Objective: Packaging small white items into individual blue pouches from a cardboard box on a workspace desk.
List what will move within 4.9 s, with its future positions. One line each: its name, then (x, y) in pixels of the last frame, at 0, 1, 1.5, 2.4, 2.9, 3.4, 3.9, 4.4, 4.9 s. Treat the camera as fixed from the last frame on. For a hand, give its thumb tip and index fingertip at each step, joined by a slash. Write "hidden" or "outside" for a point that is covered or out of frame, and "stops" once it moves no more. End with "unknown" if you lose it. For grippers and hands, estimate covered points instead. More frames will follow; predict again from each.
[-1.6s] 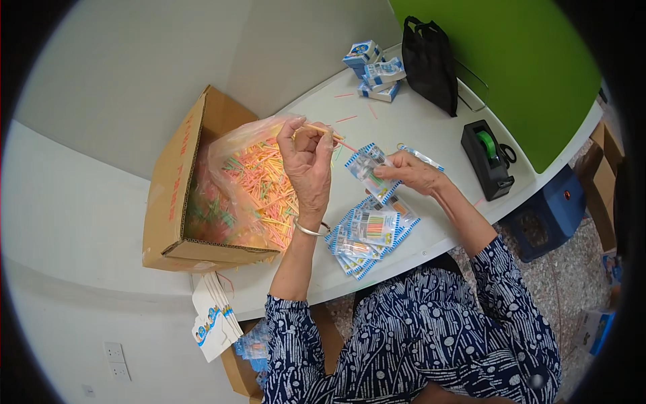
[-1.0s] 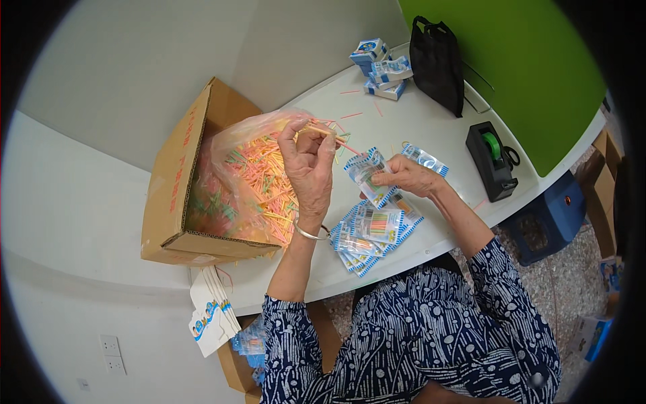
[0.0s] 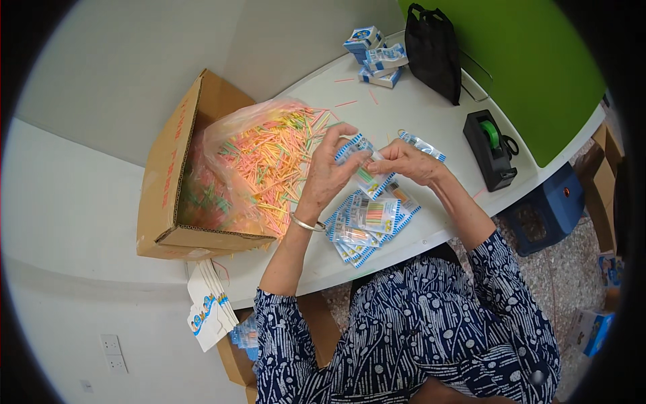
blue and clear pouch: (365, 166) (367, 180) (366, 185) (341, 224) (347, 222) (356, 216) stops
bunch of colorful candy sticks: (363, 172) (371, 185) (370, 191) (345, 227) hidden hidden hidden hidden hidden
stack of filled blue pouches: (383, 212) (383, 212) (383, 212) (380, 198) (383, 208) (383, 207) (390, 203) (402, 197) (403, 204)
left hand: (363, 155)/(357, 138) (360, 179)/(350, 159) (360, 186)/(346, 163) (330, 228)/(317, 211) (374, 226)/(359, 208) (378, 233)/(369, 217) (386, 228)/(360, 201) (416, 214)/(391, 179) (420, 220)/(381, 177)
right hand: (371, 169)/(366, 173) (370, 193)/(368, 191) (368, 200)/(372, 199) (387, 185)/(393, 189) (390, 186)/(402, 184) (374, 195)/(390, 183) (393, 203)/(396, 178) (404, 218)/(405, 163) (415, 230)/(405, 189)

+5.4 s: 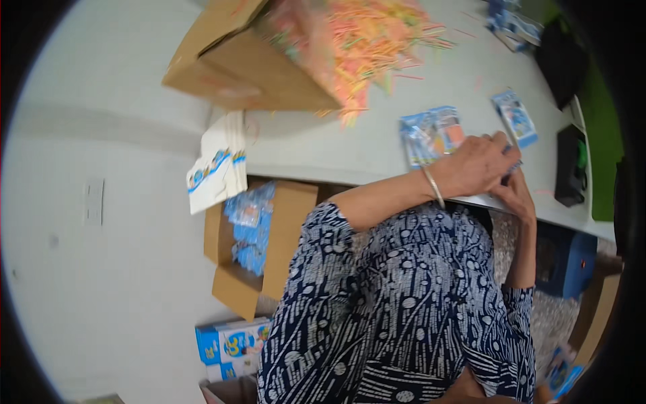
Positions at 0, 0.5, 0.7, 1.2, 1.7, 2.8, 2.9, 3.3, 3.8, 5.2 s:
stack of filled blue pouches: (504, 162) (251, 197) (235, 225) (242, 213) hidden hidden hidden hidden hidden hidden
stack of filled blue pouches: (428, 138) (428, 138) (428, 138) (428, 138) (428, 138) (423, 146) (431, 142) (425, 143) (430, 146) (248, 222)
left hand: (498, 174)/(508, 152) (252, 200)/(234, 184) (238, 229)/(225, 218) (257, 212)/(240, 203) (316, 198)/(309, 194) (426, 140)/(419, 127) (430, 142)/(423, 125) (430, 161)/(403, 113) (430, 158)/(409, 105) (260, 216)/(242, 211)
right hand: (487, 187)/(489, 159) (493, 185)/(504, 135) (491, 179)/(501, 132) (494, 174)/(506, 132) (477, 140)/(484, 121) (433, 158)/(438, 140) (438, 151)/(449, 129) (431, 169)/(431, 132) (431, 172)/(434, 141) (500, 138)/(509, 107)

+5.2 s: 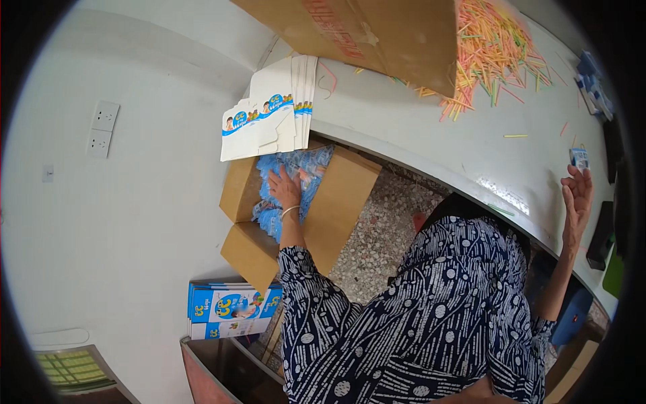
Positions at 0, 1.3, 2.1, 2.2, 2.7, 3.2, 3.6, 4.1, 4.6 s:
blue and clear pouch: (579, 162) (578, 165) (537, 165) (536, 161) (528, 158) (530, 156) (534, 154) (537, 141) (538, 102)
bunch of colorful candy sticks: hidden hidden hidden hidden hidden hidden hidden (481, 13) (527, 93)
left hand: (298, 174)/(280, 165) (559, 157)/(562, 139) (537, 150)/(536, 144) (532, 135)/(532, 127) (474, 34)/(476, 29) (467, 35)/(472, 29) (470, 32)/(472, 29) (488, 19)/(483, 19) (529, 77)/(531, 82)
right hand: (568, 188)/(581, 166) (584, 175)/(589, 171) (546, 167)/(543, 166) (544, 163)/(541, 164) (539, 161)/(538, 164) (542, 159)/(541, 167) (544, 155)/(541, 166) (545, 145)/(538, 154) (543, 102)/(534, 93)

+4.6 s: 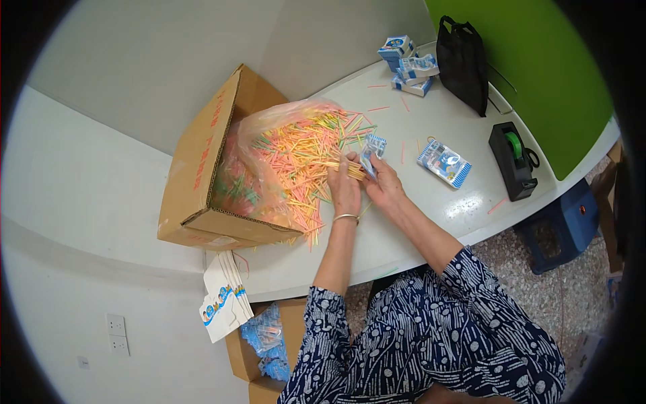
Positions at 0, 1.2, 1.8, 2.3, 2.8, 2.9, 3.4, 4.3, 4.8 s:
blue and clear pouch: (371, 156) (106, 150) (381, 177) (387, 177) (388, 180) (390, 179) (395, 177) (391, 178) (365, 174)
bunch of colorful candy sticks: (349, 170) (353, 194) (321, 184) (320, 174) hidden hidden hidden hidden (328, 185)
left hand: (341, 157)/(346, 157) (341, 178)/(349, 176) (308, 172)/(315, 171) (308, 164)/(317, 163) (341, 177)/(340, 174) (343, 182)/(344, 179) (318, 189)/(316, 187) (323, 185)/(318, 179) (321, 175)/(324, 172)
right hand: (371, 154)/(362, 155) (125, 112)/(128, 110) (383, 169)/(392, 180) (390, 172)/(390, 182) (393, 177)/(394, 184) (394, 175)/(396, 184) (396, 174)/(398, 184) (395, 173)/(396, 183) (364, 174)/(361, 176)

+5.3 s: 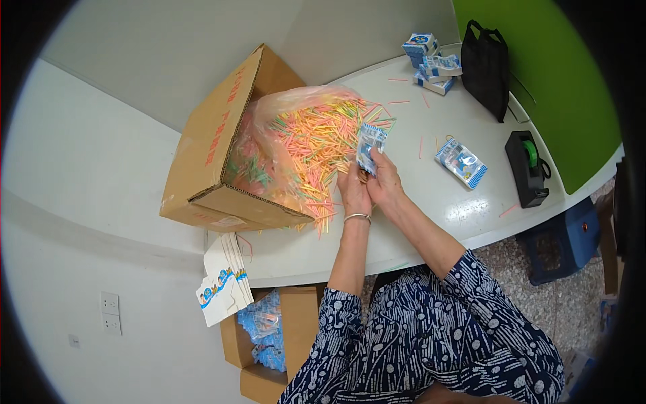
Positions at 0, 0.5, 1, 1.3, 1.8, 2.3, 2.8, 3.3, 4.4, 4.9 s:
blue and clear pouch: (370, 147) (366, 144) (395, 175) (395, 186) (397, 186) (392, 180) (386, 177) (390, 182) (402, 178) (418, 173)
bunch of colorful candy sticks: (362, 176) (357, 166) (350, 153) (363, 156) (369, 161) (372, 160) (376, 164) (392, 186) (405, 183) (418, 177)
left hand: (355, 159)/(356, 152) (357, 155)/(357, 147) (336, 136)/(350, 142) (355, 139)/(367, 149) (369, 152)/(381, 161) (375, 155)/(387, 163) (378, 168)/(372, 147) (379, 163)/(378, 149) (398, 169)/(390, 151) (401, 217)/(411, 205)
right hand: (372, 147)/(364, 145) (371, 142)/(365, 140) (398, 177)/(397, 183) (398, 188)/(395, 193) (399, 190)/(394, 194) (397, 189)/(394, 194) (391, 175)/(383, 174) (389, 180)/(383, 177) (403, 186)/(408, 193) (416, 182)/(413, 183)

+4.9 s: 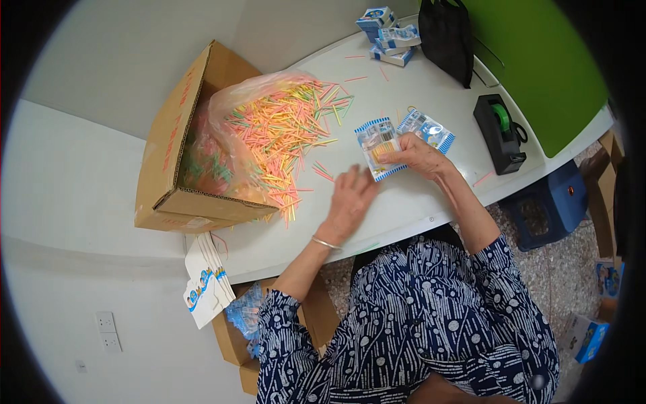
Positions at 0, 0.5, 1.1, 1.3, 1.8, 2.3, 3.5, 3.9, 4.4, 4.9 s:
blue and clear pouch: (382, 148) (375, 160) (369, 204) stops
bunch of colorful candy sticks: (383, 153) (378, 163) (370, 206) stops
blue and clear pouch: (427, 131) (427, 131) (427, 131) (423, 131) (389, 156) (367, 161) (361, 151) (362, 151) (364, 130) (321, 109)
bunch of colorful candy sticks: hidden hidden hidden hidden hidden hidden hidden hidden (279, 115) (309, 131)
left hand: (371, 195)/(380, 182) (314, 155)/(314, 145) (361, 181)/(353, 164) (373, 184)/(367, 166) (375, 152)/(372, 144) (353, 159)/(354, 158) (302, 128)/(310, 110) (301, 125)/(302, 118) (278, 110)/(283, 105) (298, 118)/(303, 117)
right hand: (381, 158)/(378, 159) (374, 167)/(381, 171) (430, 128)/(439, 120) (431, 127)/(435, 123) (397, 144)/(397, 133) (377, 159)/(378, 159) (372, 150)/(379, 163) (371, 151)/(377, 163) (372, 138)/(376, 151) (321, 114)/(316, 116)

